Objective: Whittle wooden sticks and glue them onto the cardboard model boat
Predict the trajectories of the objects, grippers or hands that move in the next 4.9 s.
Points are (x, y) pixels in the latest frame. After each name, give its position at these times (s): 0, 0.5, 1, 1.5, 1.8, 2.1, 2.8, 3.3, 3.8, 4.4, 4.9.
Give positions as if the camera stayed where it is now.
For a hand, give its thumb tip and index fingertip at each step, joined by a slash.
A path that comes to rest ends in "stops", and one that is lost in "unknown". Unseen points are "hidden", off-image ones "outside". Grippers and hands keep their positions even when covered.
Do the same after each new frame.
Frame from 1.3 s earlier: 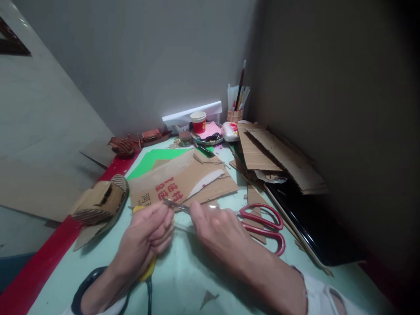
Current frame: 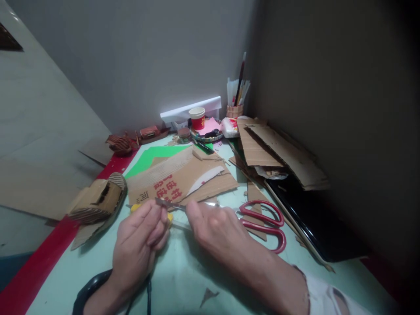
metal craft knife: (177, 207) (179, 207) (177, 207) (181, 206) (179, 205) (179, 206) (183, 205) (195, 185) (192, 192) (199, 193) (204, 191)
thin wooden stick: hidden hidden hidden hidden hidden hidden (194, 231) (173, 215) (180, 219) (181, 220) (184, 218)
left hand: (162, 203)/(166, 223) (171, 205)/(174, 224) (163, 201)/(164, 224) (168, 199)/(172, 219) (172, 204)/(176, 224) (161, 200)/(163, 222) (183, 219)/(180, 248) (170, 208)/(176, 239) (178, 221)/(182, 238) (178, 221)/(184, 227) (178, 215)/(180, 233)
right hand: (205, 214)/(194, 221) (203, 213)/(193, 218) (206, 212)/(195, 223) (204, 213)/(194, 219) (203, 212)/(193, 215) (205, 212)/(194, 217) (205, 212)/(195, 216) (192, 193)/(199, 216) (175, 217)/(184, 219) (189, 221)/(184, 223) (190, 216)/(190, 219)

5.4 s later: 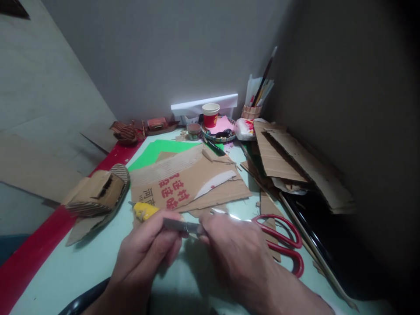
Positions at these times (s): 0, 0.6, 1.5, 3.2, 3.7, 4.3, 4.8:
left hand: (177, 222)/(179, 237) (176, 222)/(180, 230) (172, 232)/(172, 219) (165, 231)/(155, 212) (172, 222)/(173, 233) (180, 229)/(176, 234) (182, 230)/(175, 240)
right hand: (203, 233)/(202, 244) (215, 230)/(203, 241) (217, 233)/(203, 246) (219, 232)/(203, 241) (224, 233)/(205, 240) (216, 232)/(203, 243) (220, 231)/(205, 241)

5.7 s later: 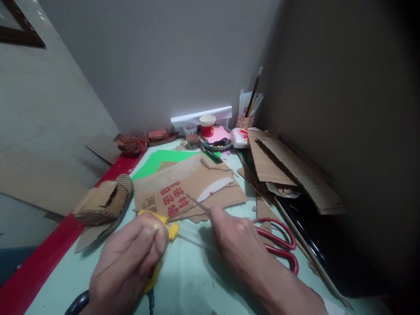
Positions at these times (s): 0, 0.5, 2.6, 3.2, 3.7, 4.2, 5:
metal craft knife: (204, 208) (208, 206) hidden hidden hidden (223, 223) (223, 223)
thin wooden stick: (156, 227) (185, 241) (80, 241) (84, 232) (83, 232) (89, 234) (104, 233)
left hand: (158, 223)/(158, 254) (182, 236)/(194, 244) (58, 278)/(55, 270) (81, 257)/(76, 243) unknown
right hand: (230, 228)/(214, 232) (232, 223)/(220, 225) (92, 249)/(76, 247) (95, 234)/(82, 236) (93, 235)/(81, 239) (98, 238)/(88, 241) (112, 238)/(106, 238)

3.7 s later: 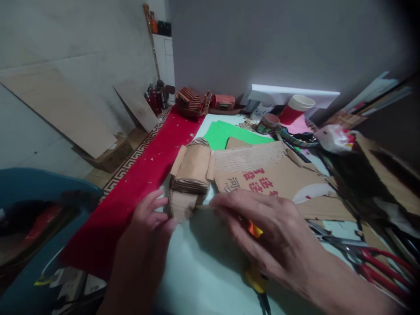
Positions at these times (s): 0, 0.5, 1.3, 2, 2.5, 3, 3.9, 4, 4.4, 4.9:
thin wooden stick: (209, 207) (217, 212) (243, 220) (273, 225) (265, 209) (262, 212) (265, 215) (263, 214) (235, 230) (231, 231)
cardboard model boat: (191, 176) (193, 176) (199, 177) (223, 172) (219, 171) (221, 173) (224, 176) (223, 176) (204, 190) (200, 189)
right hand: (228, 218)/(212, 217) (235, 223)/(220, 223) (260, 232)/(243, 227) (320, 278)/(263, 248) (284, 207)/(276, 220) (281, 217)/(270, 218) (273, 216)/(269, 216) (272, 216)/(267, 218) (245, 226)/(237, 234) (245, 236)/(244, 246)

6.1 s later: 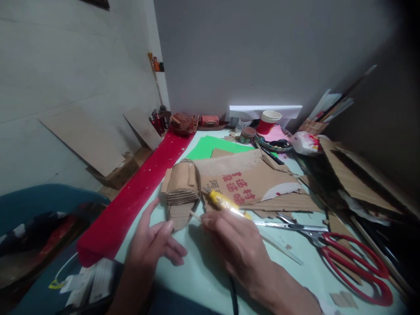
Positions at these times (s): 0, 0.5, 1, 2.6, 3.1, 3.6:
left hand: (178, 220)/(158, 199) (175, 224)/(173, 209) (176, 224)/(174, 212) unknown
right hand: (218, 230)/(205, 233) (217, 234)/(202, 232) (212, 241)/(198, 237) unknown

